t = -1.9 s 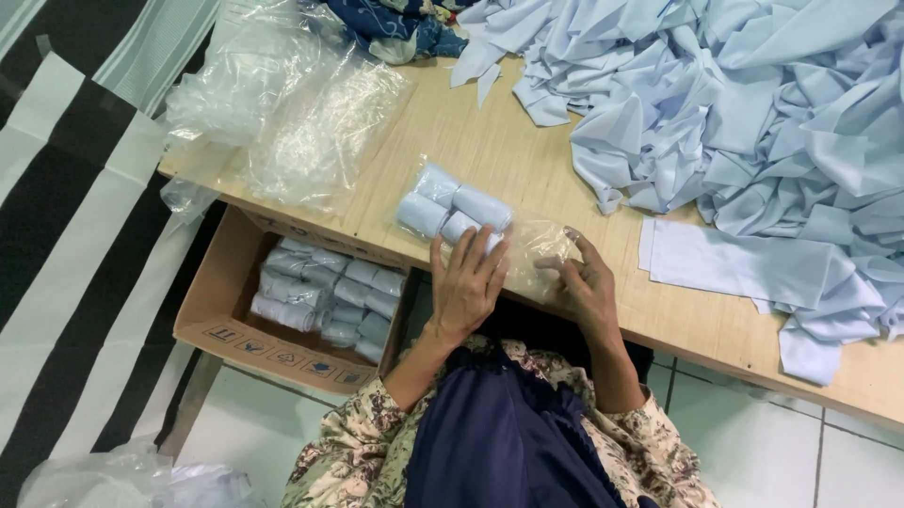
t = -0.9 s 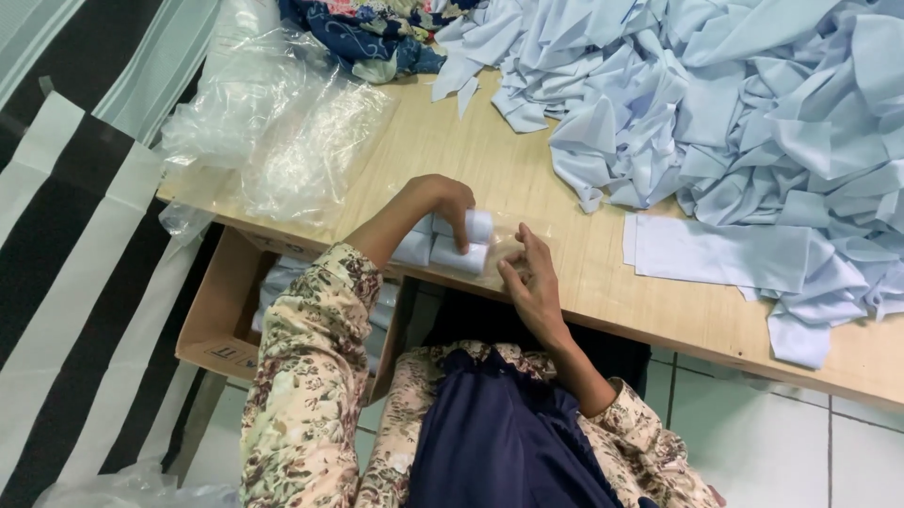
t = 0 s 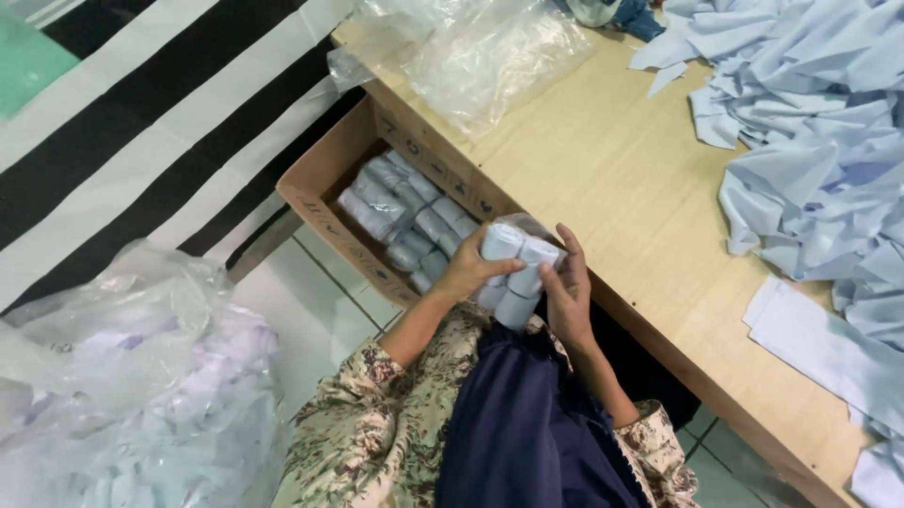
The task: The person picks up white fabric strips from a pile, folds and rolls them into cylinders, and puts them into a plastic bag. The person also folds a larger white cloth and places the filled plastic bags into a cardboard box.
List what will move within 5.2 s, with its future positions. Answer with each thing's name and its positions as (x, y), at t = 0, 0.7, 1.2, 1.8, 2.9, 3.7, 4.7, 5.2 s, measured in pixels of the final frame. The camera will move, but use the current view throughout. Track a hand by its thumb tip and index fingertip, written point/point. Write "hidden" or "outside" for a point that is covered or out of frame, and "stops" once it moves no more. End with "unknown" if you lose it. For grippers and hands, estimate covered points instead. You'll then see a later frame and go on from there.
clear bag of fabric rolls: (514, 271) (410, 249) (415, 258) (424, 251) stops
empty clear plastic bag: hidden hidden hidden (508, 77) (607, 204) (636, 214) (589, 164) (579, 160)
left hand: (532, 267)/(518, 234) (401, 229)/(377, 247) (409, 237)/(371, 242) (460, 92)/(451, 68) (563, 175)/(546, 148) (569, 189)/(593, 172) (668, 186)/(698, 173) (763, 246)/(785, 252)
right hand: (543, 262)/(564, 223) (433, 257)/(425, 240) (437, 255)/(427, 247) (509, 116)/(492, 70) (602, 232)/(619, 206) (623, 238)/(647, 217) (764, 269)/(772, 255) (901, 237)/outside

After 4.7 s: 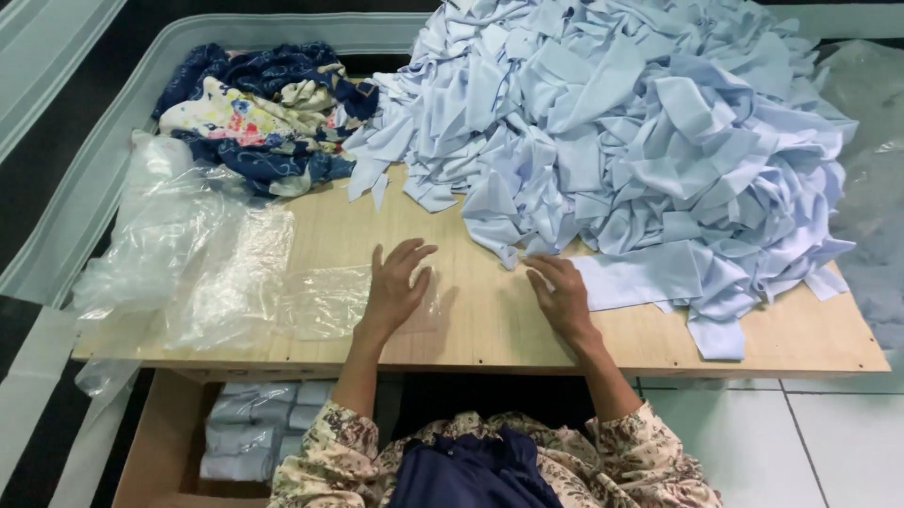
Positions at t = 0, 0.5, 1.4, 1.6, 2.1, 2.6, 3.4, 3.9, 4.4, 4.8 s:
bluish-white fabric strip: hidden (523, 222) (501, 254) (513, 264) (501, 278) (525, 310) (538, 313) stops
left hand: (427, 270)/(436, 249) (518, 257)/(532, 251) (468, 242)/(463, 216) (443, 248)/(427, 216) (418, 285)/(406, 261) (420, 303)/(426, 287) (457, 313)/(461, 305) (456, 298)/(460, 292) (452, 281)/(452, 272) (456, 279)/(457, 271)
right hand: (530, 271)/(526, 259) (582, 189)/(593, 179) (511, 258)/(508, 254) (587, 231)/(576, 215) (574, 254)/(570, 257) (640, 285)/(647, 274) (630, 300)/(624, 305) (632, 322)/(642, 303) (624, 298)/(633, 285) (611, 307)/(620, 294)

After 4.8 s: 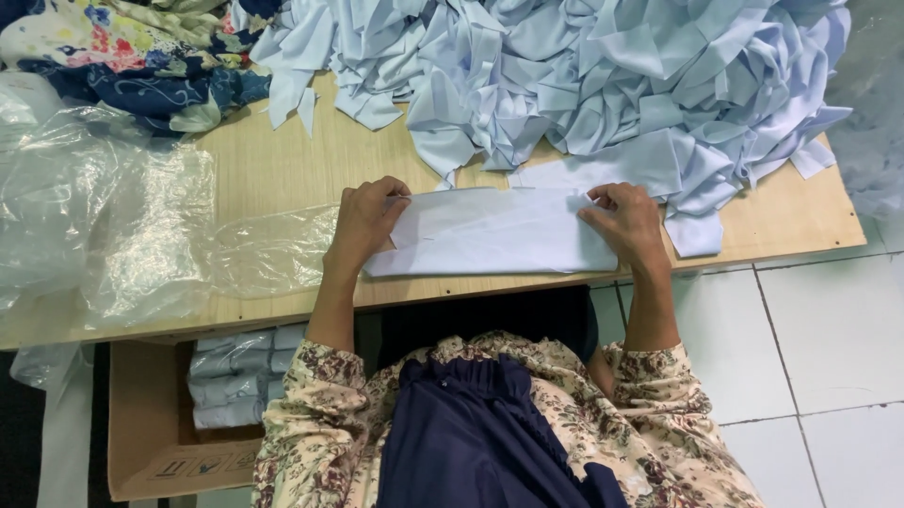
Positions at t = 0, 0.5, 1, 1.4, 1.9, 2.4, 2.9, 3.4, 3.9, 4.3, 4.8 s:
bluish-white fabric strip: (499, 231) (496, 243) (502, 246) (503, 249) (519, 253) (492, 252) (485, 252) (480, 252) stops
left hand: (407, 205)/(407, 196) (397, 222)/(398, 217) (399, 253)/(404, 250) (398, 259)/(401, 256) (517, 251)/(531, 246) (570, 268)/(575, 252) (568, 267)/(576, 247) (562, 265)/(573, 237) (575, 239)/(570, 219) (553, 238)/(560, 226) (552, 237)/(548, 231)
right hand: (581, 214)/(591, 198) (596, 223)/(596, 212) (608, 243)/(596, 238) (607, 251)/(596, 247) (623, 262)/(597, 252) (597, 244)/(605, 227) (591, 248)/(596, 237) (581, 244)/(593, 198) (581, 247)/(589, 194) (590, 252)/(596, 201) (560, 258)/(584, 245)

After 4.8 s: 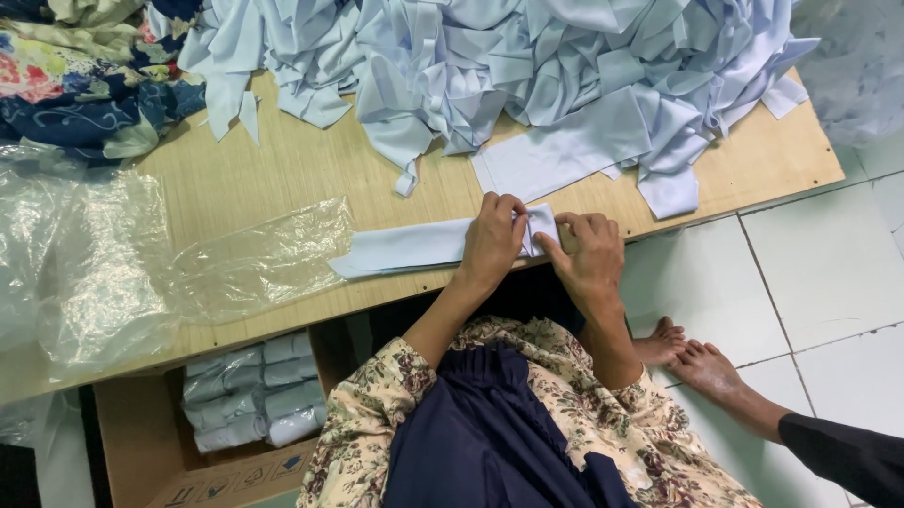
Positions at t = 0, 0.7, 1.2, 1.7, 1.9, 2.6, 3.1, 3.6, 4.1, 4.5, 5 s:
bluish-white fabric strip: (449, 241) (437, 242) (438, 242) (437, 242) (437, 241) (517, 220) (513, 217) (513, 223) (498, 235) (495, 231) (490, 227)
left hand: (524, 217)/(520, 211) (528, 204)/(515, 214) (517, 206)/(510, 196) (515, 210)/(509, 199) (510, 208)/(505, 194) (509, 204)/(506, 184) (507, 201)/(505, 192) (502, 202)/(503, 191) (493, 210)/(491, 192) (480, 200)/(477, 189) (480, 193)/(472, 185)
right hand: (536, 237)/(559, 220) (529, 248)/(520, 230) (524, 252)/(508, 231) (506, 237)/(530, 223) (508, 236)/(527, 226) (541, 219)/(537, 202) (527, 241)/(510, 222) (513, 228)/(532, 213) (515, 206)/(512, 190) (511, 210)/(516, 188) (506, 202)/(508, 179)

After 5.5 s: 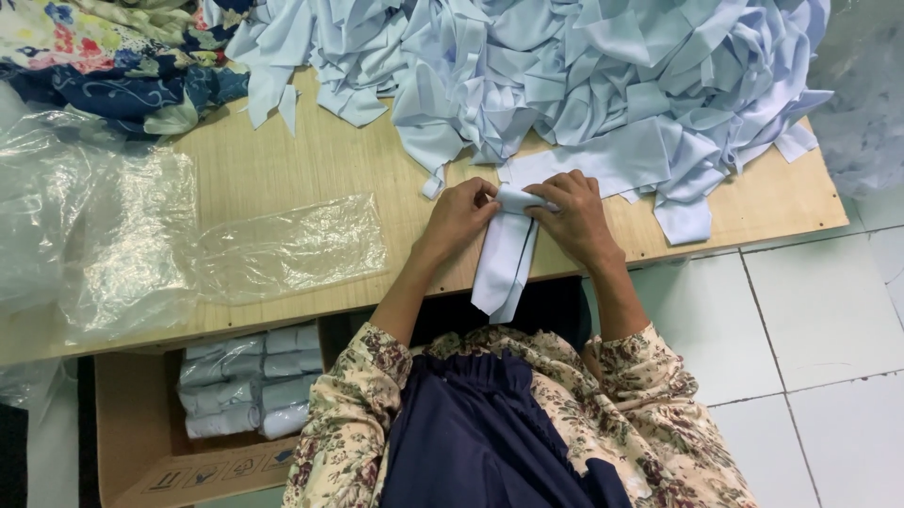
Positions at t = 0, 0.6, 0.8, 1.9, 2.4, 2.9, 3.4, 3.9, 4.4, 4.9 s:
left hand: (500, 207)/(496, 195) (487, 211)/(501, 193) (486, 214)/(498, 199) (502, 220)/(497, 212) (500, 223)/(494, 215) (500, 224)/(499, 219) (500, 227)/(499, 220) (500, 227)/(498, 221) (519, 252)/(499, 219) (521, 257)/(500, 219)
right hand: (531, 207)/(529, 190) (530, 210)/(521, 199) (533, 214)/(519, 205) (533, 205)/(518, 195) (519, 208)/(518, 196) (518, 224)/(518, 219) (514, 279)/(502, 269) (517, 277)/(509, 274) (532, 269)/(523, 268) (536, 276)/(528, 272)

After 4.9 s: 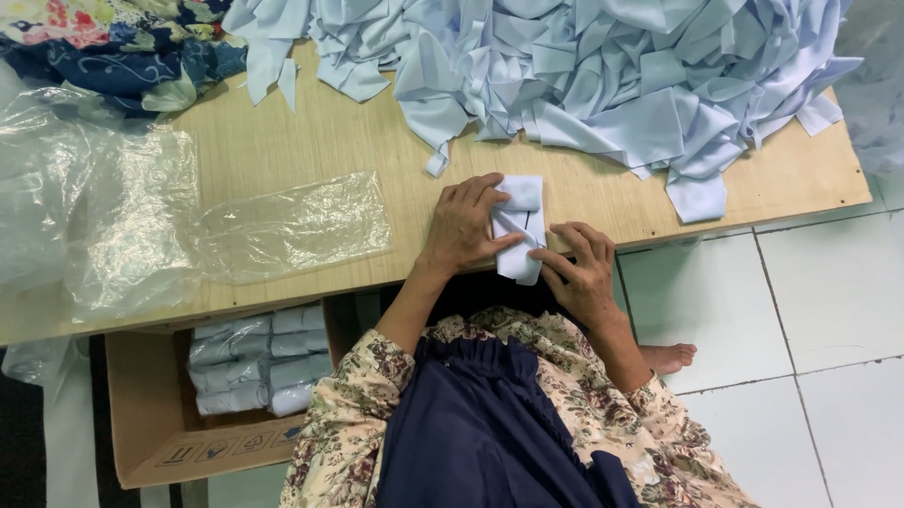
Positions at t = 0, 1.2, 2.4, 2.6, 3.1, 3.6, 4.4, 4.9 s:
bluish-white fabric strip: (518, 217) (518, 210) (517, 204) (517, 203) (518, 204) (519, 202) (513, 193) (512, 193)
left hand: (527, 238)/(504, 198) (528, 236)/(505, 198) (511, 224)/(504, 200) (518, 226)/(505, 200) (502, 219)/(504, 203) (504, 221)/(511, 205) (514, 217)/(508, 203) (503, 195)/(500, 175)
right hand: (541, 258)/(533, 253) (520, 256)/(528, 235) (529, 223)/(529, 219) (529, 215)/(527, 211) (524, 216)/(523, 209) (523, 234)/(523, 216) (522, 206)/(523, 198) (519, 183)/(515, 173)

